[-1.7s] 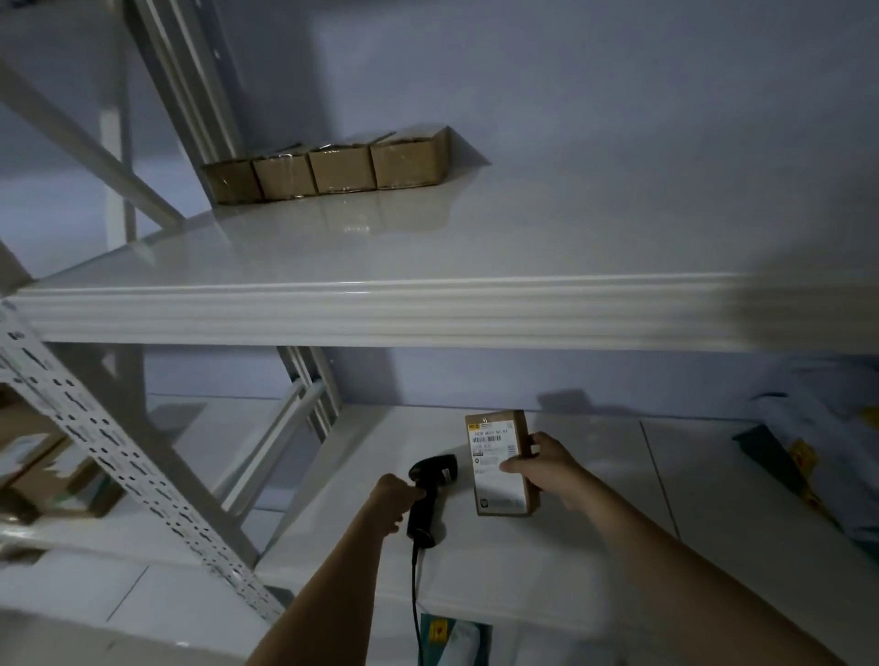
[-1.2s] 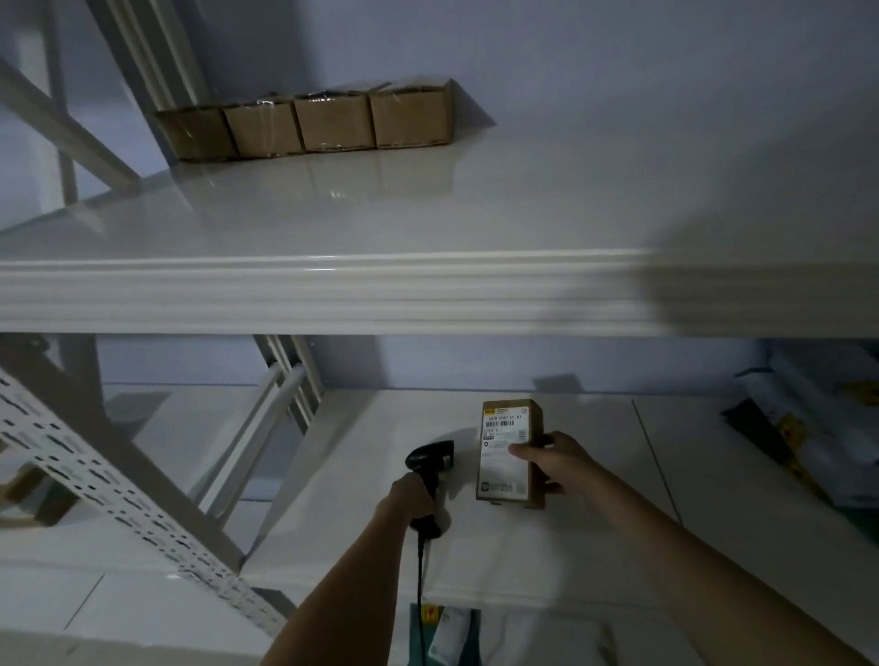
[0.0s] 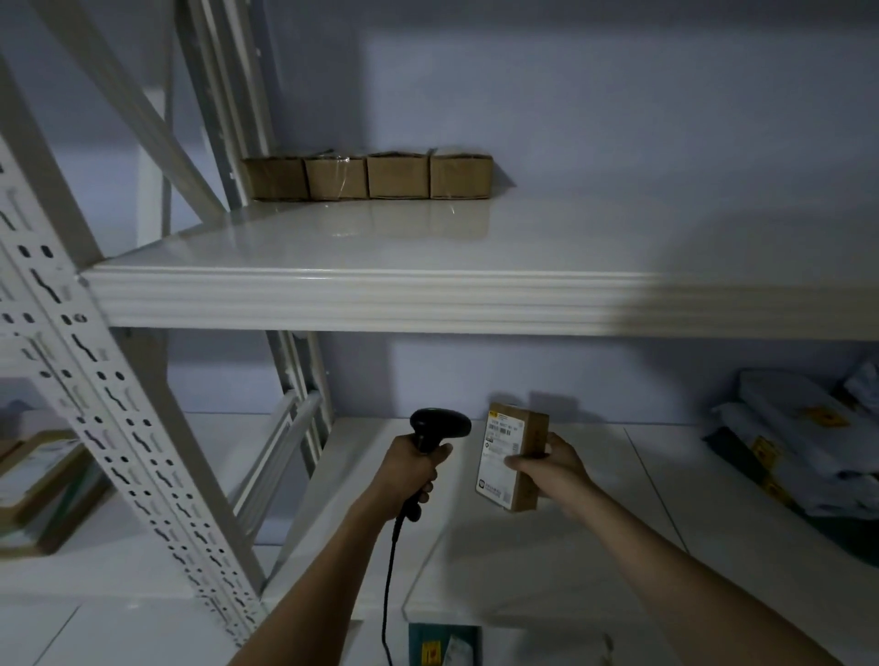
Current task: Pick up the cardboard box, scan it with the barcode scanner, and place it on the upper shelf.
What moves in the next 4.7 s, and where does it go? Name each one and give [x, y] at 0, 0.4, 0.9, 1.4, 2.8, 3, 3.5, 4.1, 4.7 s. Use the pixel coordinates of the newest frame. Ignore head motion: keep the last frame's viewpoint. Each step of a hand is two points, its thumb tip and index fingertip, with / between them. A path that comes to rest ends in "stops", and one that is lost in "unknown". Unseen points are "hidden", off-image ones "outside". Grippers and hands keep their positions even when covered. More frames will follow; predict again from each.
long cardboard box with label: [512, 457] [505, 460] [518, 453] [526, 453] [531, 458] [534, 444] [560, 435] [652, 471] outside
black barcode scanner: [427, 453] [436, 451] [445, 449] [448, 452] [445, 521] stops
left hand: [447, 447]/[441, 455] [455, 448]/[446, 458] [465, 445]/[455, 456] [470, 448]/[464, 454] [413, 493]/[390, 489] [452, 450]/[436, 426] [560, 453]/[543, 402] [642, 500]/[615, 399] outside
right hand: [507, 462]/[520, 442] [500, 461]/[513, 440] [511, 455]/[526, 435] [519, 455]/[534, 438] [539, 464]/[542, 439] [548, 460]/[546, 423] [580, 462]/[571, 406] [673, 517]/[664, 419] outside

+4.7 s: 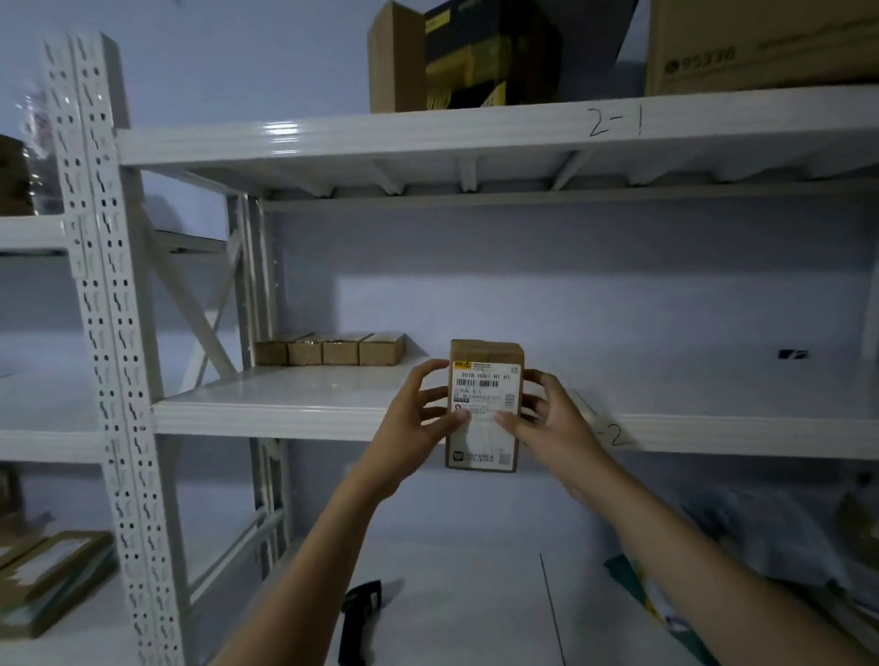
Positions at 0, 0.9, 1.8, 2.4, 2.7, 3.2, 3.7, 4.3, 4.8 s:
long cardboard box with label: [483, 406] [450, 367] [417, 350] stops
left hand: [465, 412]/[451, 367] [449, 371]/[436, 357] [401, 348]/[397, 346] [545, 322]/[528, 344] [829, 385]/[827, 392] outside [874, 511]/outside outside outside/[859, 518]
right hand: [496, 413]/[513, 377] [444, 379]/[462, 370] [416, 357]/[430, 346] [568, 336]/[585, 331] [825, 408]/[837, 389] outside outside outside outside

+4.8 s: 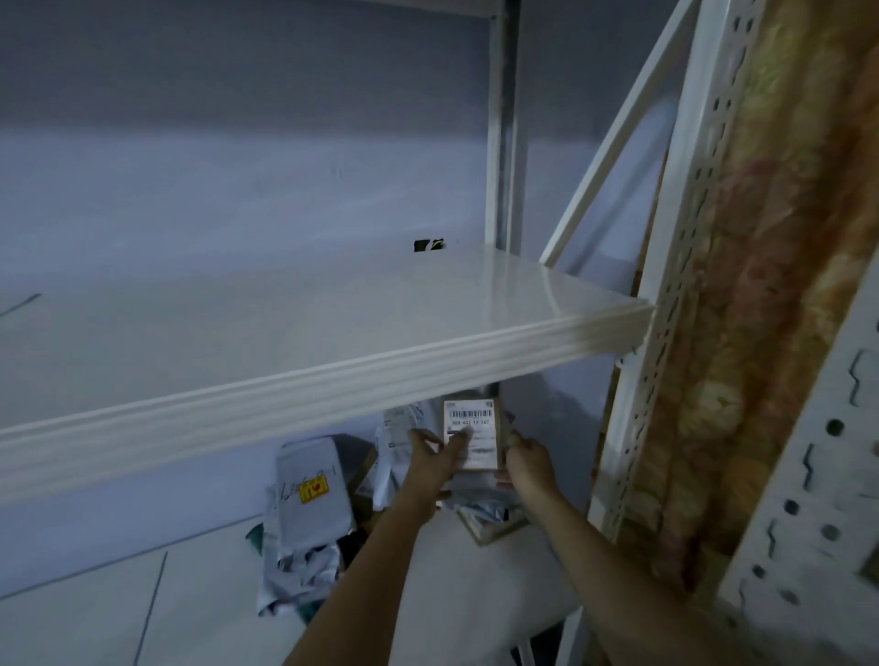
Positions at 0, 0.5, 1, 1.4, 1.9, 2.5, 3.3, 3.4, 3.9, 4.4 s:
squarish cardboard box with label: [472, 434] [362, 514] outside outside outside outside outside outside outside outside
left hand: [470, 428]/[444, 439] [356, 500]/[334, 505] outside outside outside outside outside outside outside outside
right hand: [512, 430]/[496, 455] [394, 487]/[375, 512] outside outside outside outside outside outside outside outside

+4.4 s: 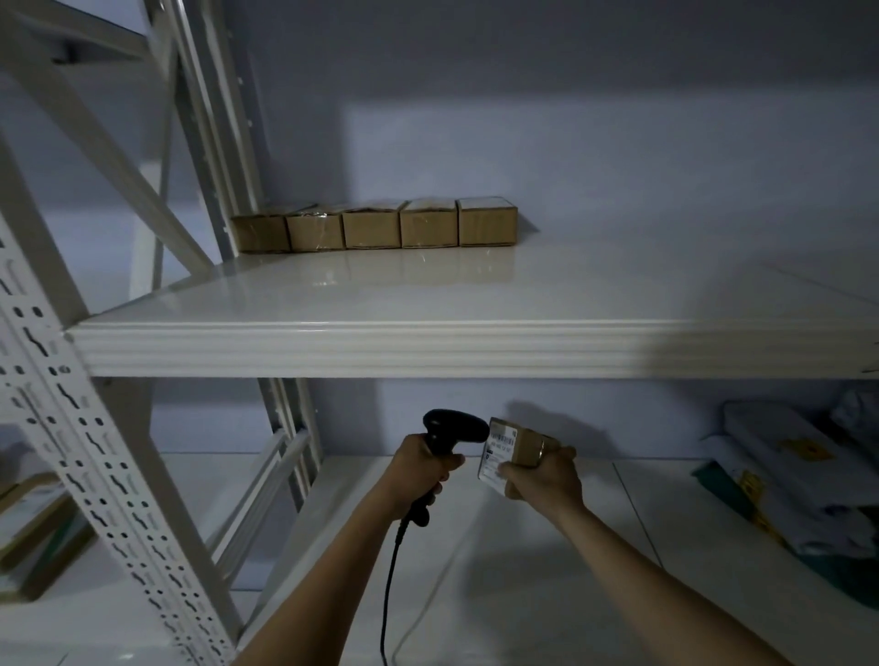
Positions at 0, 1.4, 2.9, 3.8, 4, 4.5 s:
black barcode scanner: [439, 456] [446, 462] [440, 478] [431, 542] [432, 551] [432, 551]
squarish cardboard box with label: [516, 459] [520, 465] [517, 464] [511, 490] [509, 486] [526, 467]
left hand: [459, 456]/[456, 455] [467, 463]/[459, 469] [461, 479]/[458, 473] [431, 549]/[420, 560] [412, 553]/[407, 554] [500, 437]/[509, 432]
right hand: [498, 470]/[514, 457] [503, 474]/[540, 463] [506, 474]/[540, 464] [509, 492]/[520, 489] [510, 487]/[519, 483] [537, 486]/[536, 446]

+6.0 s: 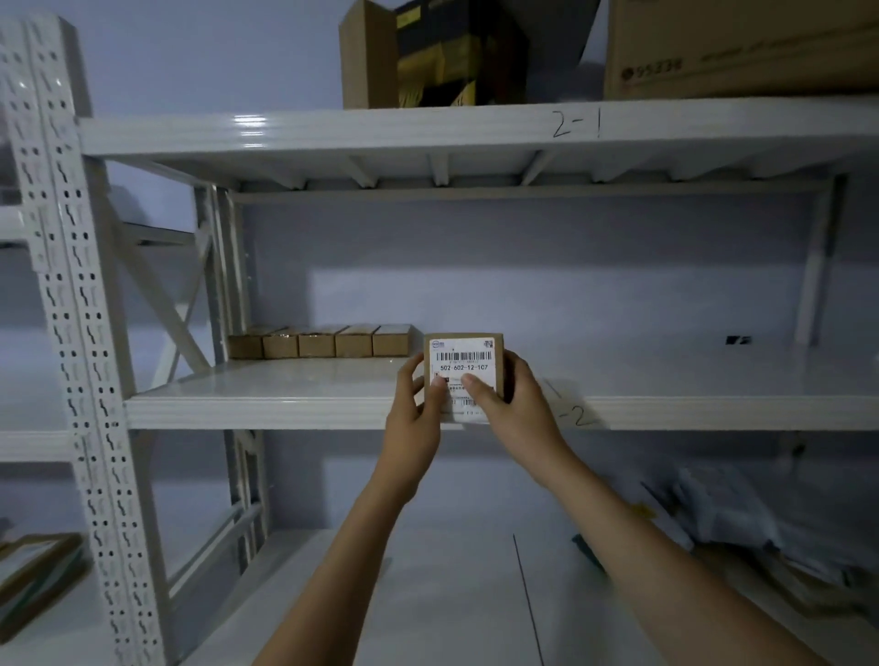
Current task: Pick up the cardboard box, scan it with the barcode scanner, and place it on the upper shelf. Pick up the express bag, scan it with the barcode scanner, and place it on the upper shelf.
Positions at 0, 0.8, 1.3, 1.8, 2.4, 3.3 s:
squarish cardboard box with label: [463, 378] [453, 317] [449, 342] [436, 339] [432, 335] [430, 334]
left hand: [440, 376]/[432, 351] [457, 327]/[438, 299] [450, 342]/[429, 333] [423, 337]/[416, 324] [409, 324]/[410, 317] [562, 354]/[566, 355]
right hand: [465, 377]/[482, 352] [444, 335]/[461, 289] [445, 343]/[444, 332] [441, 342]/[447, 331] [443, 334]/[444, 324] [564, 362]/[577, 358]

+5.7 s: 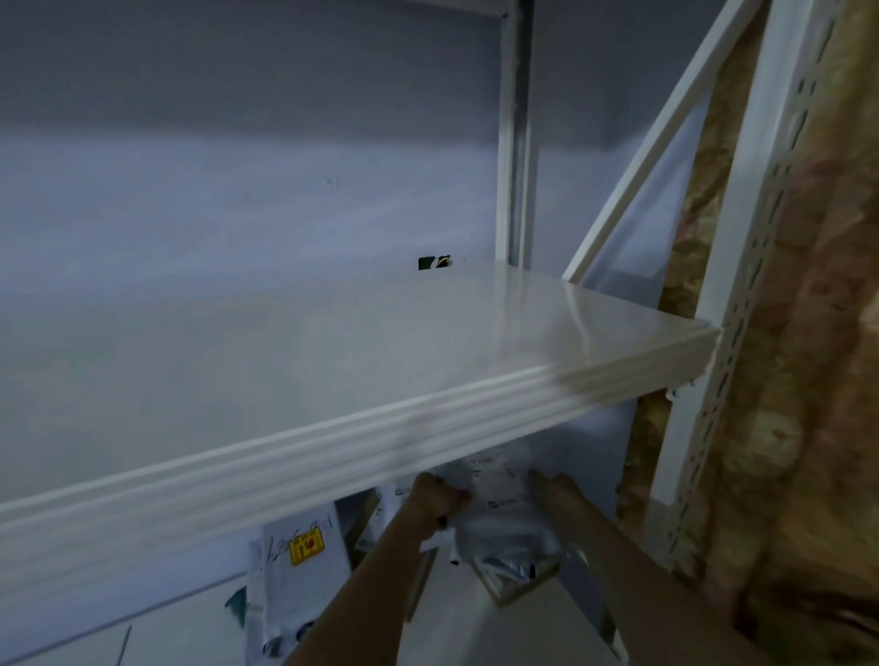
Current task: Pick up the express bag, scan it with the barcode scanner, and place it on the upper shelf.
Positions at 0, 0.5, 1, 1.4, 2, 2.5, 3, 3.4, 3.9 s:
gray express bag: [497, 501] [443, 546] [353, 644] outside outside outside outside outside outside
left hand: [469, 493]/[461, 499] [422, 540]/[421, 516] [318, 665]/[319, 612] outside outside unknown

